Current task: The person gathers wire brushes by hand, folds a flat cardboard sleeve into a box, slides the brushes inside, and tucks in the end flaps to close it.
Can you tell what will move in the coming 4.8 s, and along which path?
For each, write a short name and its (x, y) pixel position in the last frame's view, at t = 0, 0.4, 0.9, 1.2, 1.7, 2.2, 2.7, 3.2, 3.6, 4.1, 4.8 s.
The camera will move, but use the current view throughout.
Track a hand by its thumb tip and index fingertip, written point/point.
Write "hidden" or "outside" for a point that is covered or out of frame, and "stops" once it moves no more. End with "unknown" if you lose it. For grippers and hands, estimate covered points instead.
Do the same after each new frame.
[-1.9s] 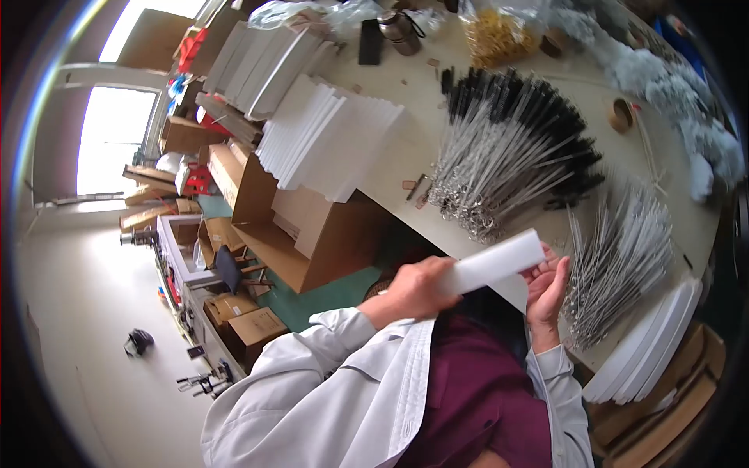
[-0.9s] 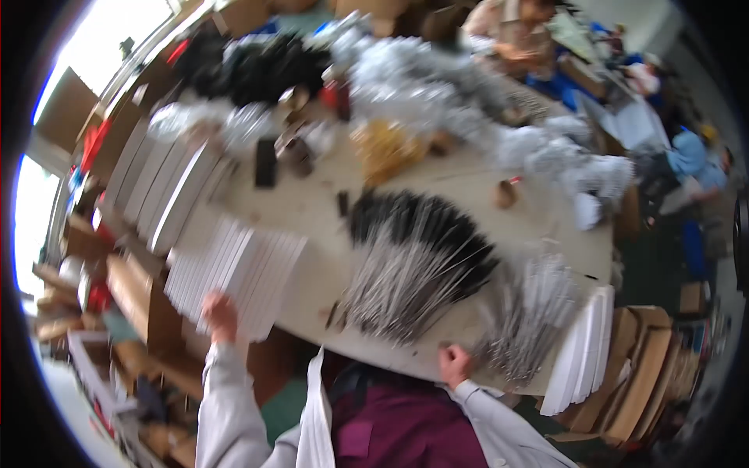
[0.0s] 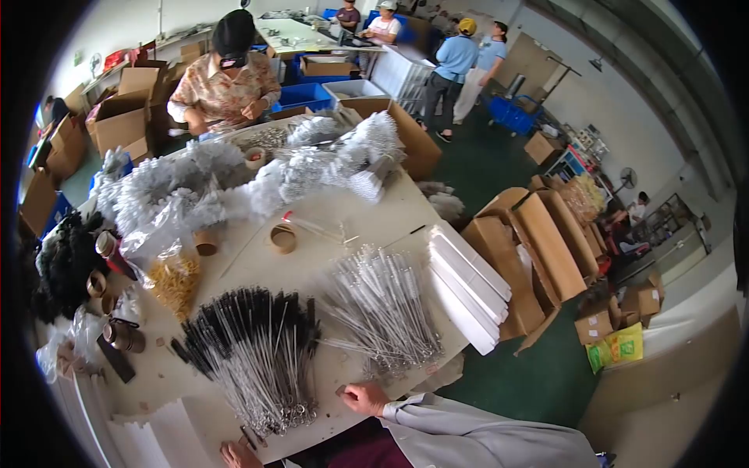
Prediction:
left hand: (245, 446)/(232, 440) (242, 441)/(228, 434) (242, 444)/(229, 431) (244, 445)/(227, 433) (242, 445)/(228, 432) (242, 444)/(228, 432) (240, 442)/(223, 431) (241, 443)/(224, 431) (255, 438)/(241, 431) (232, 441)/(219, 430) (231, 439)/(220, 430)
right hand: (341, 395)/(348, 394) (343, 397)/(349, 396) (344, 398)/(349, 397) (347, 398)/(350, 397) (368, 363)/(372, 350) (375, 331)/(379, 324) (359, 368)/(365, 335) (364, 366)/(369, 337) (458, 335)/(464, 321) (475, 338)/(481, 319) (477, 339)/(482, 328)

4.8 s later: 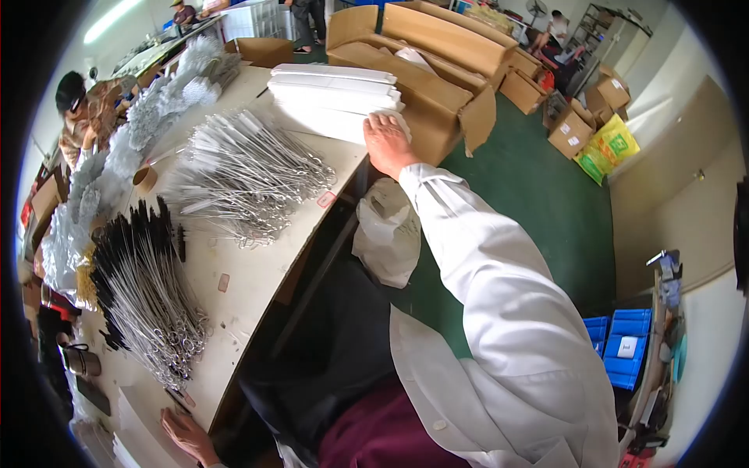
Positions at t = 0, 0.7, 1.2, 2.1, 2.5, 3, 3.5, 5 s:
flat white cardboard sleeve: (330, 119) (330, 124) (265, 134) (240, 381) (245, 396) (246, 399) (247, 399) (221, 363)
left hand: (177, 415)/(164, 409) (178, 417)/(167, 411) (176, 419)/(167, 416) (253, 376)/(221, 354) (260, 384)/(231, 364) (263, 385)/(235, 365) (261, 388)/(237, 368) (225, 372)/(198, 362)
right hand: (373, 138)/(370, 123) (375, 139)/(370, 126) (332, 160)/(322, 127) (268, 337)/(244, 318) (273, 361)/(262, 331) (268, 368)/(267, 356) (271, 371)/(242, 343) (243, 331)/(213, 324)

